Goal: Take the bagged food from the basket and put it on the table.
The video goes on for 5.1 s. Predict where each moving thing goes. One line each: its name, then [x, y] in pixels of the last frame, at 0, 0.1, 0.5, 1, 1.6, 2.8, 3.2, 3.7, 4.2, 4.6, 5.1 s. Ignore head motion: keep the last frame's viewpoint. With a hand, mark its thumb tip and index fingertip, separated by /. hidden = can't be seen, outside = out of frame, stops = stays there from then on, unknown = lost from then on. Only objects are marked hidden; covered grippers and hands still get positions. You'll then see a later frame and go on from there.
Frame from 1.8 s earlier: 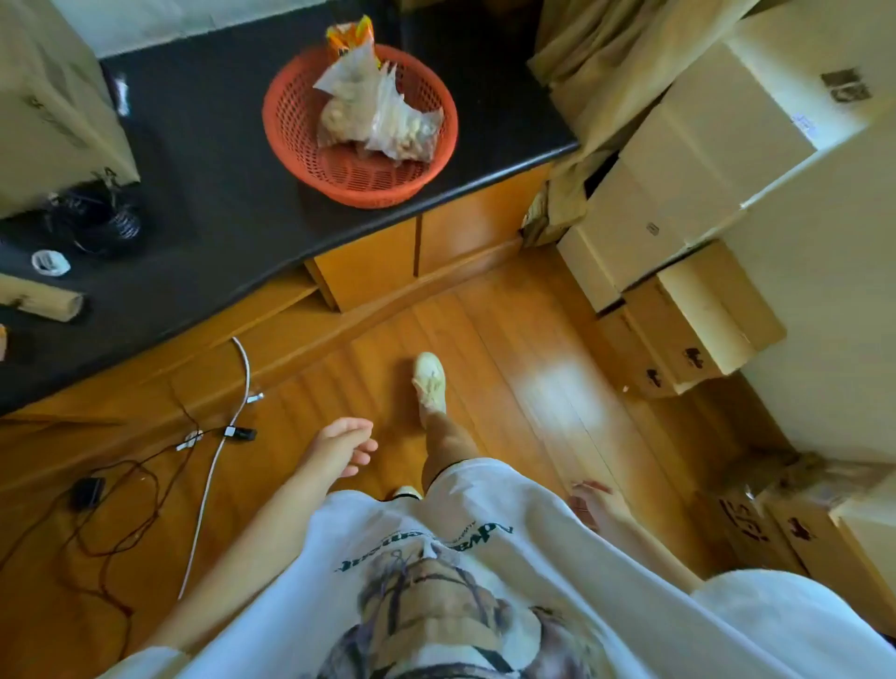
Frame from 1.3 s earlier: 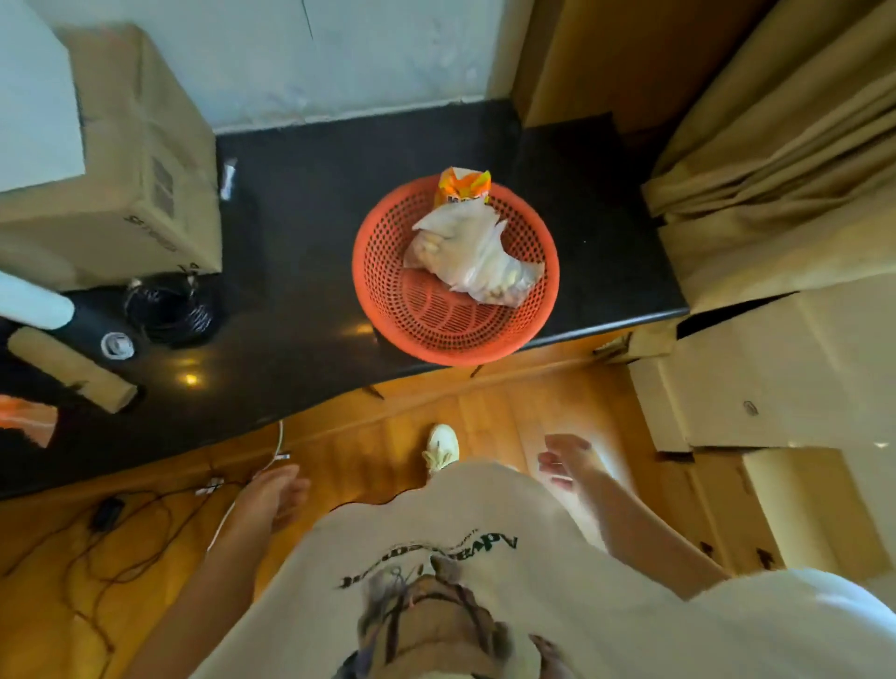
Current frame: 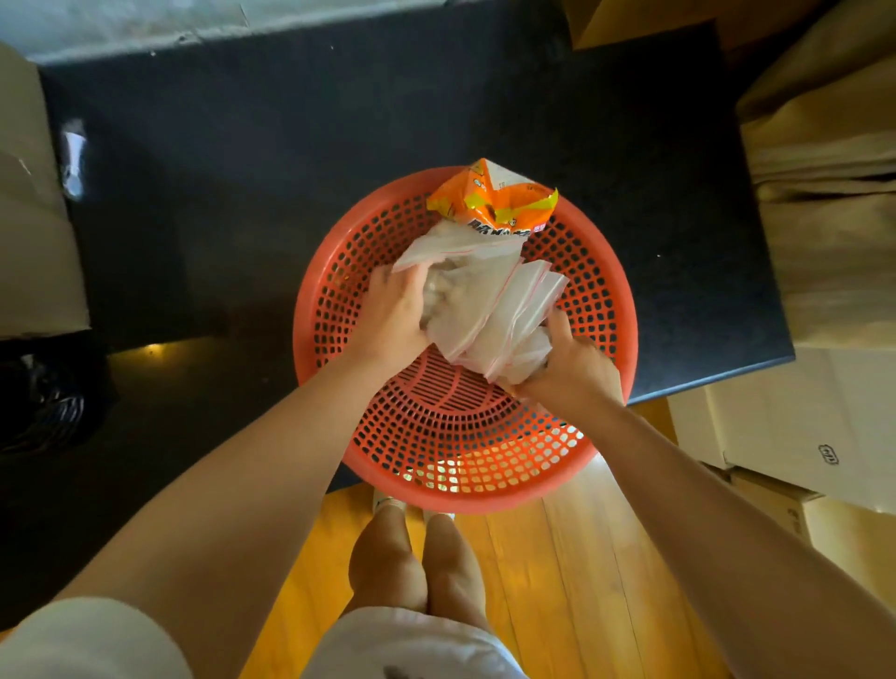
clear zip bag of peanuts and seeds: [451, 297] [440, 305] [382, 395] outside outside outside outside hidden hidden hidden hidden
clear zip bag of peanuts and seeds: [524, 353] [516, 360] [561, 484] outside outside hidden outside hidden hidden hidden hidden
left hand: [436, 319]/[431, 258] [431, 331]/[423, 277] [383, 447]/[387, 361] outside/[554, 673] outside outside outside unknown
right hand: [499, 372]/[539, 321] [496, 390]/[533, 347] [530, 497]/[539, 438] outside outside unknown

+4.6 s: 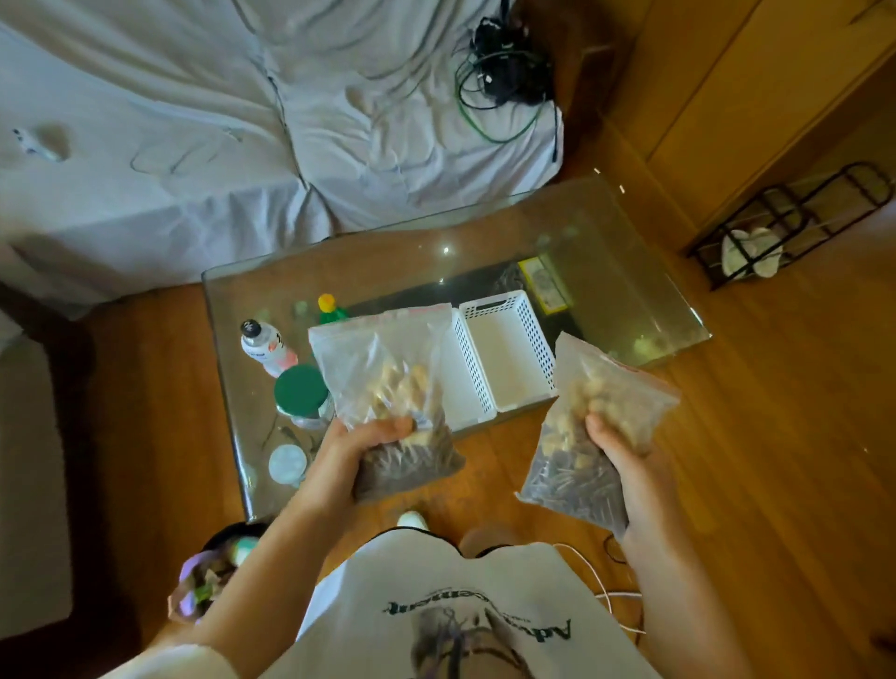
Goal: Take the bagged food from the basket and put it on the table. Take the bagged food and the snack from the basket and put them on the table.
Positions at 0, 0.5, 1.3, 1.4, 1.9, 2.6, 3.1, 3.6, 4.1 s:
clear zip bag of peanuts and seeds: [391, 402] [384, 279] [390, 282] [393, 291] [381, 310] [379, 300] stops
clear zip bag of peanuts and seeds: [594, 434] [555, 259] [445, 269] [440, 278] [431, 290] stops
left hand: [410, 435]/[414, 399] [408, 283]/[402, 273] [403, 276]/[390, 275] [403, 287]/[390, 287] [394, 302]/[373, 306] [390, 300]/[360, 296] [396, 320]/[397, 308] [364, 608]/[368, 608] outside
right hand: [587, 418]/[584, 411] [544, 242]/[546, 247] [435, 261]/[440, 265] [430, 270]/[436, 273] [420, 285]/[427, 285] [435, 283]/[443, 279] [449, 299]/[442, 296] [403, 404]/[399, 407] [329, 564]/[324, 564]

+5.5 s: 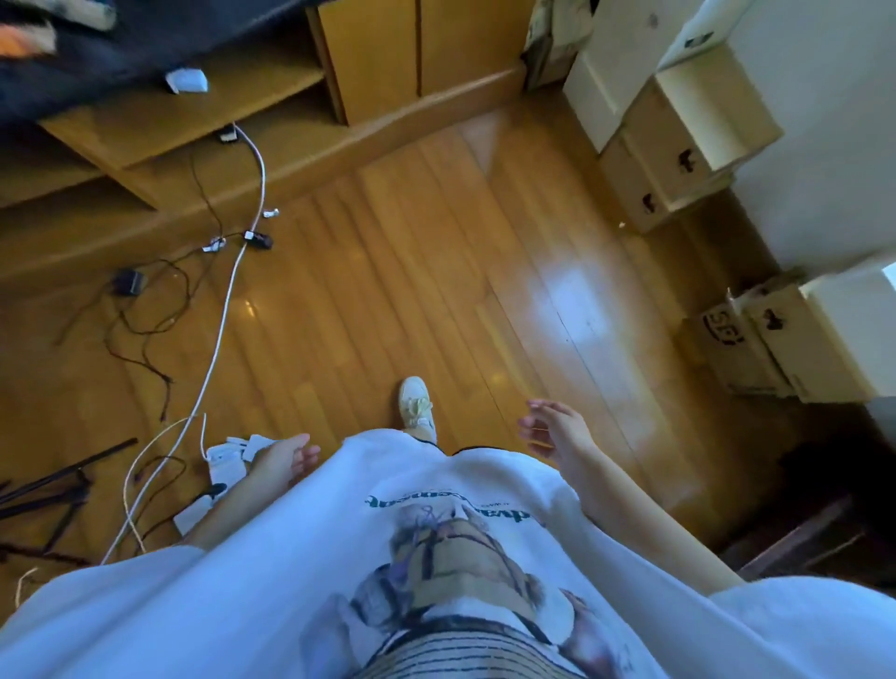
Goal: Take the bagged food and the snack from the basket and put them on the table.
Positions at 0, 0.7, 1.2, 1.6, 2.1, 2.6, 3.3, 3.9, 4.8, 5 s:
clear zip bag of peanuts and seeds: hidden hidden outside outside outside outside outside outside outside [483, 39]
orange and yellow snack packet: hidden hidden hidden outside outside outside outside outside [475, 58] [436, 225]
left hand: [311, 440]/[315, 443] [397, 190]/[403, 195] unknown

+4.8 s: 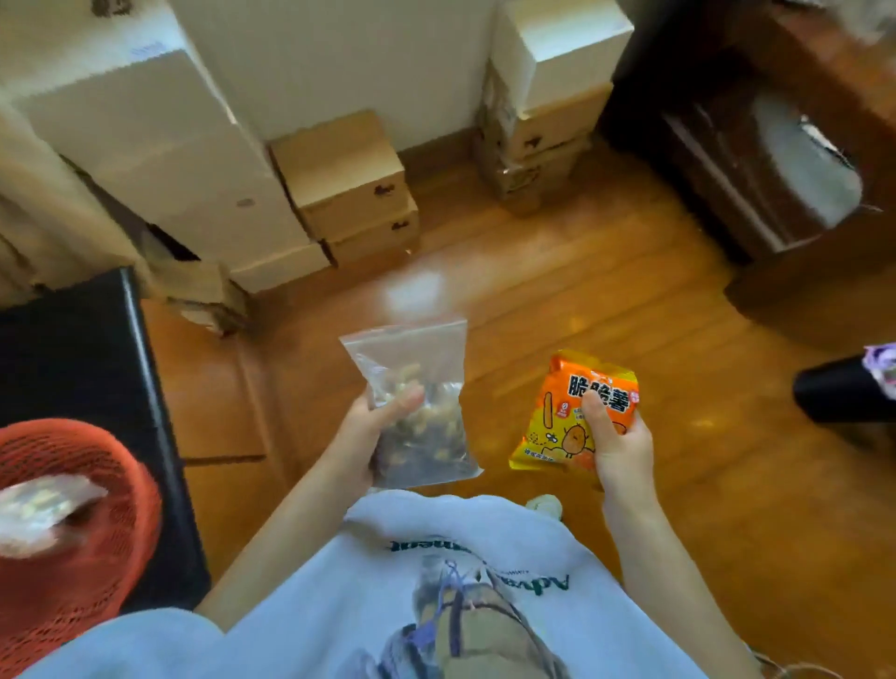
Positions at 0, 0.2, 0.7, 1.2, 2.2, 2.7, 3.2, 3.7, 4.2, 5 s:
clear zip bag of peanuts and seeds: [413, 406] [648, 413] outside outside outside outside outside outside outside outside
orange and yellow snack packet: [577, 414] [761, 466] outside outside outside outside outside outside outside outside
left hand: [430, 397]/[429, 379] [634, 419]/[605, 394] [869, 412]/[857, 401] outside outside outside outside outside outside outside
right hand: [589, 390]/[588, 386] [781, 442]/[776, 457] outside outside outside outside outside outside outside outside

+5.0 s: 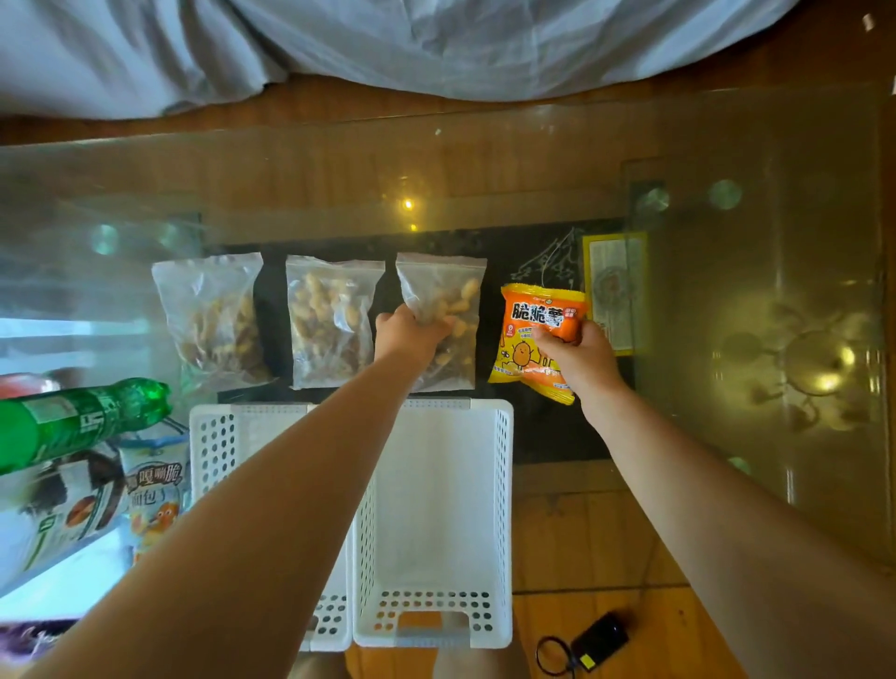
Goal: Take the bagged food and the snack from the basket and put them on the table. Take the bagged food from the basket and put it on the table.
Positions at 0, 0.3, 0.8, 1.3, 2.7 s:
clear zip bag of peanuts and seeds: [442, 316] [436, 320] [418, 337] [262, 475] hidden
orange and yellow snack packet: [539, 340] [530, 340] [530, 356] [388, 542] hidden
left hand: [449, 310]/[425, 313] [439, 324]/[412, 313] [415, 364]/[389, 336] outside outside
right hand: [531, 326]/[546, 322] [538, 339]/[549, 321] [540, 360]/[560, 331] [223, 658]/[196, 640] outside

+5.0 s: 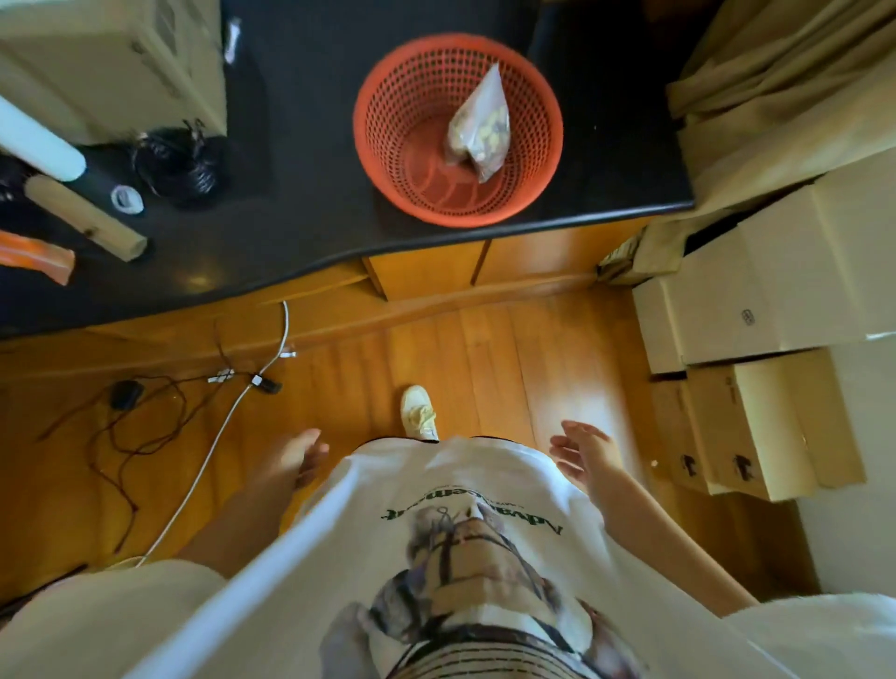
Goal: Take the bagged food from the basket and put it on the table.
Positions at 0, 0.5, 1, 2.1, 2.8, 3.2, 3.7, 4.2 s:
clear zip bag of peanuts and seeds: [470, 123] [470, 123] [470, 123] [453, 101] [453, 59] [511, 184] [479, 671] outside
clear zip bag of peanuts and seeds: [490, 134] [490, 134] [490, 134] [492, 123] [543, 161] [572, 346] outside outside
left hand: [321, 430]/[328, 441] [400, 240]/[409, 241] [443, 167]/[439, 158] [458, 131]/[443, 101] [432, 78]/[463, 67] [505, 188]/[517, 189] outside/[479, 676] outside
right hand: [564, 429]/[558, 425] [582, 332]/[577, 338] [521, 130]/[521, 120] [488, 146]/[496, 126] [507, 171]/[538, 169] [555, 333]/[588, 350] outside outside

